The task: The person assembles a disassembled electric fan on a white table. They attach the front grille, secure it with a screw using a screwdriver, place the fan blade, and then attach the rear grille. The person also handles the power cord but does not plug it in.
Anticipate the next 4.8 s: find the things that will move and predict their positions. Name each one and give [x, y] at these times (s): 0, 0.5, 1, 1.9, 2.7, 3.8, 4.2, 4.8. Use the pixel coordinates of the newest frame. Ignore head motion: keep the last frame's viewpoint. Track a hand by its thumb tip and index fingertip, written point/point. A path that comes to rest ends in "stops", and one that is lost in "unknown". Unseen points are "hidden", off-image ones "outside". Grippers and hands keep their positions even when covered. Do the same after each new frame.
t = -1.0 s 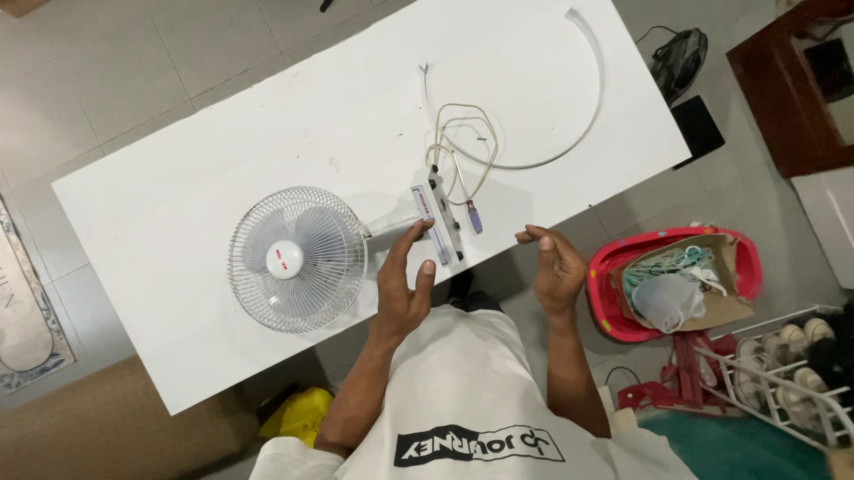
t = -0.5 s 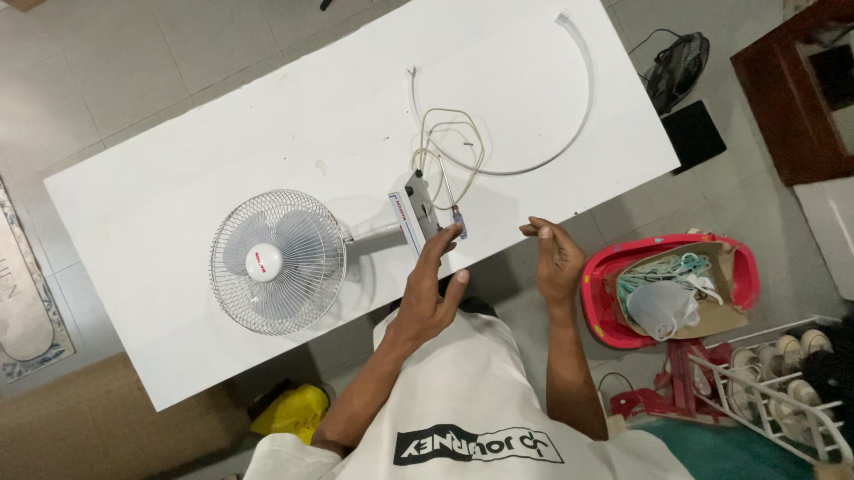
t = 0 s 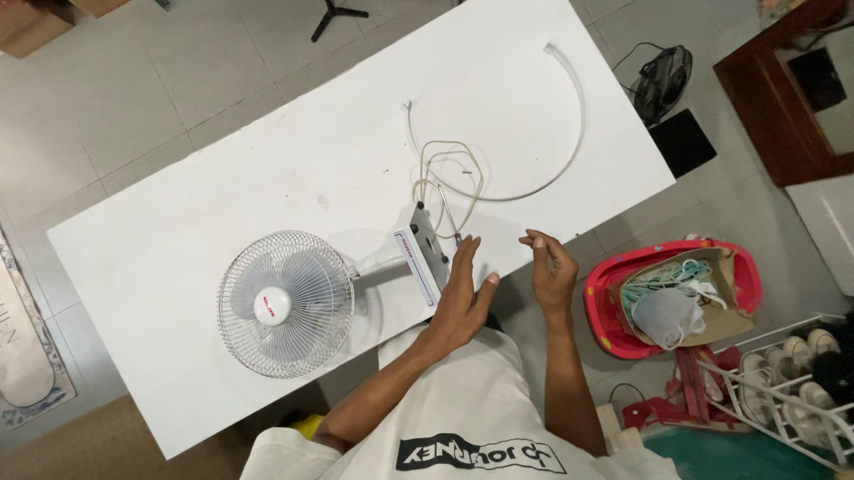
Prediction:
white plastic fan guard ring: [531, 193] [531, 193] [531, 193] [554, 190] [556, 192] [534, 216] [492, 247] [456, 274]
left hand: [494, 275]/[475, 239] [505, 245]/[482, 212] [523, 181]/[499, 170] [487, 140]/[462, 129] [444, 142]/[439, 138] [368, 217]/[348, 206] [298, 317]/[274, 309] [269, 379]/[244, 373]
right hand: [538, 240]/[529, 232] [549, 198]/[541, 194] [579, 139]/[571, 137] [604, 106]/[613, 103] [610, 100]/[614, 96] [559, 94]/[556, 90] [490, 137]/[480, 118] [422, 168]/[411, 145]

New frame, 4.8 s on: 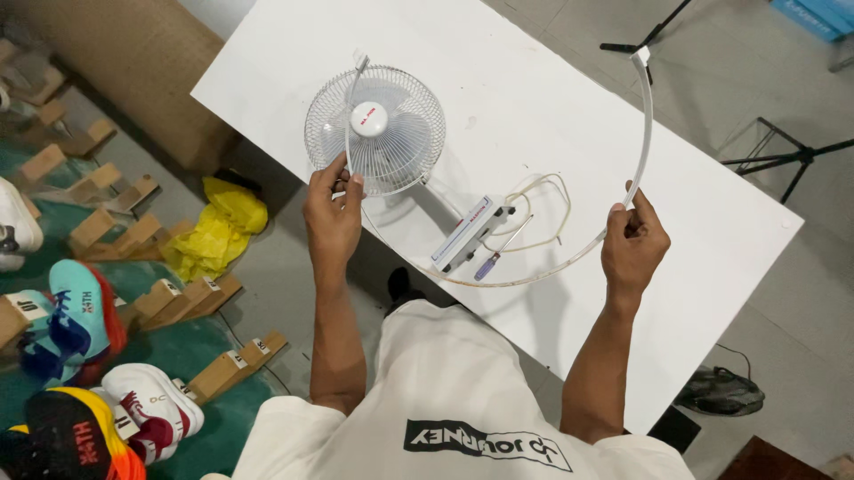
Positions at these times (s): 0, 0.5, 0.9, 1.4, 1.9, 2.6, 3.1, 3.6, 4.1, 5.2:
white plastic fan guard ring: [496, 284] [435, 268] [406, 250] [408, 231] [411, 229] [399, 240] [405, 249] [414, 279] [435, 279] [433, 284]
left hand: [357, 177]/[346, 152] [311, 184]/[299, 164] [300, 168]/[290, 151] [318, 147]/[312, 137] [325, 152]/[320, 143] [324, 152]/[318, 149] [298, 152]/[308, 149] [311, 146]/[322, 144] [341, 124]/[354, 126] [361, 144]/[359, 149]
right hand: [618, 207]/[631, 186] [566, 172]/[576, 151] [518, 149]/[525, 132] [508, 147]/[515, 134] [495, 140]/[506, 128] [471, 151]/[485, 135] [486, 160]/[495, 144] [496, 186]/[503, 167] [507, 192]/[512, 175] [519, 211]/[522, 200]

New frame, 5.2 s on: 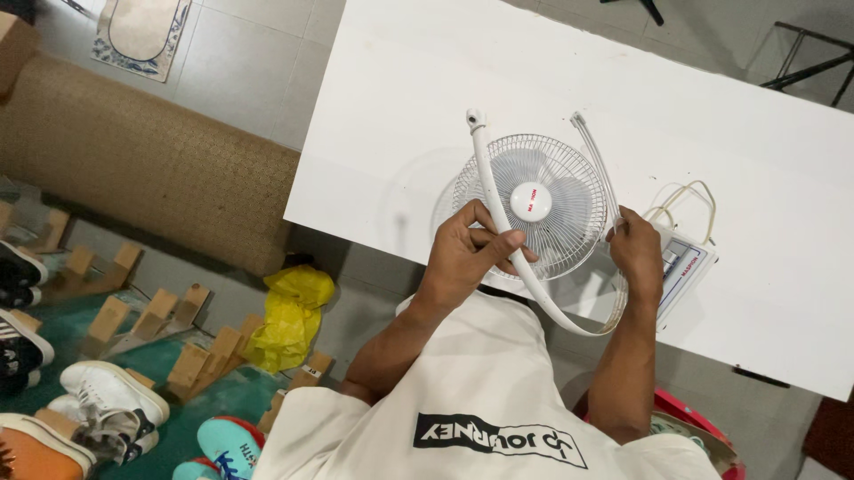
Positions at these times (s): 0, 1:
white plastic fan guard ring: [587, 333] [570, 320]
left hand: [514, 232]/[501, 233] [499, 279]/[495, 254]
right hand: [625, 223]/[618, 209] [623, 179]/[609, 170]

